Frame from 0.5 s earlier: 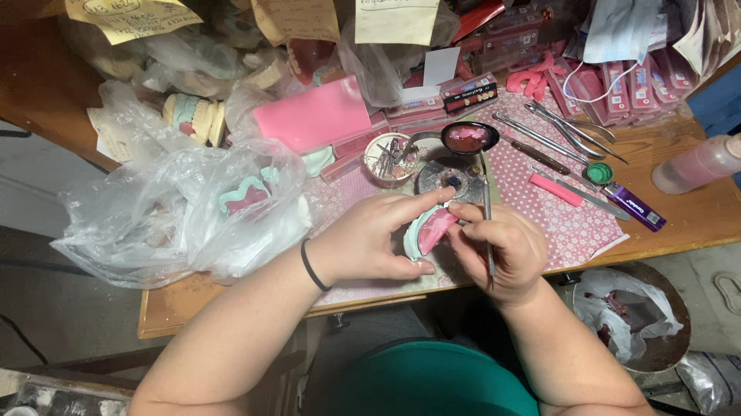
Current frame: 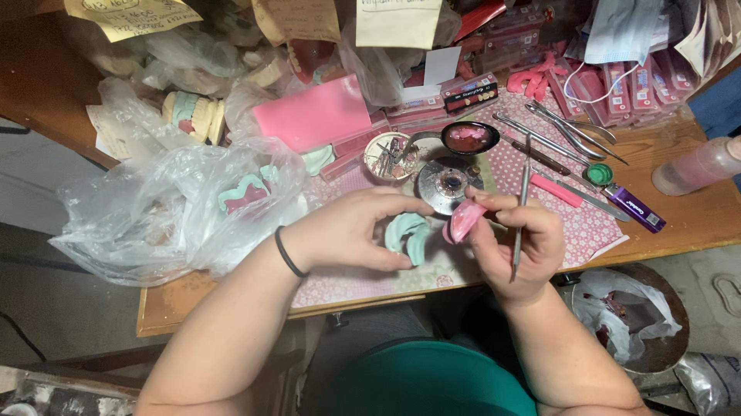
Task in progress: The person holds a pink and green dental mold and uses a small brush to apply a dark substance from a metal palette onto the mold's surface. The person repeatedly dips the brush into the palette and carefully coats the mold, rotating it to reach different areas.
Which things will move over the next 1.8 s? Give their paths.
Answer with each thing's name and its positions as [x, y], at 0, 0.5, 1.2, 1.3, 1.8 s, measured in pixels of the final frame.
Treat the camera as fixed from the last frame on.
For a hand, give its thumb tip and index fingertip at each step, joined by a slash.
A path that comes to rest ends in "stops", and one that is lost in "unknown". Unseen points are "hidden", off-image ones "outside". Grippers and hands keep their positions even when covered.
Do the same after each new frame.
pink wax denture base: [464, 220] [458, 218] [444, 232] [441, 233] [422, 224]
slim metal wax tool: [521, 210] [517, 205] [491, 214] [486, 210] [507, 195]
left hand: [413, 263]/[431, 205] [378, 250]/[401, 195] [438, 231]/[431, 225] [435, 228]/[435, 224] [412, 202]/[415, 194]
right hand: [468, 216]/[495, 221] [463, 215]/[494, 216] [450, 223]/[471, 216] [452, 224]/[472, 215] [500, 187]/[487, 177]

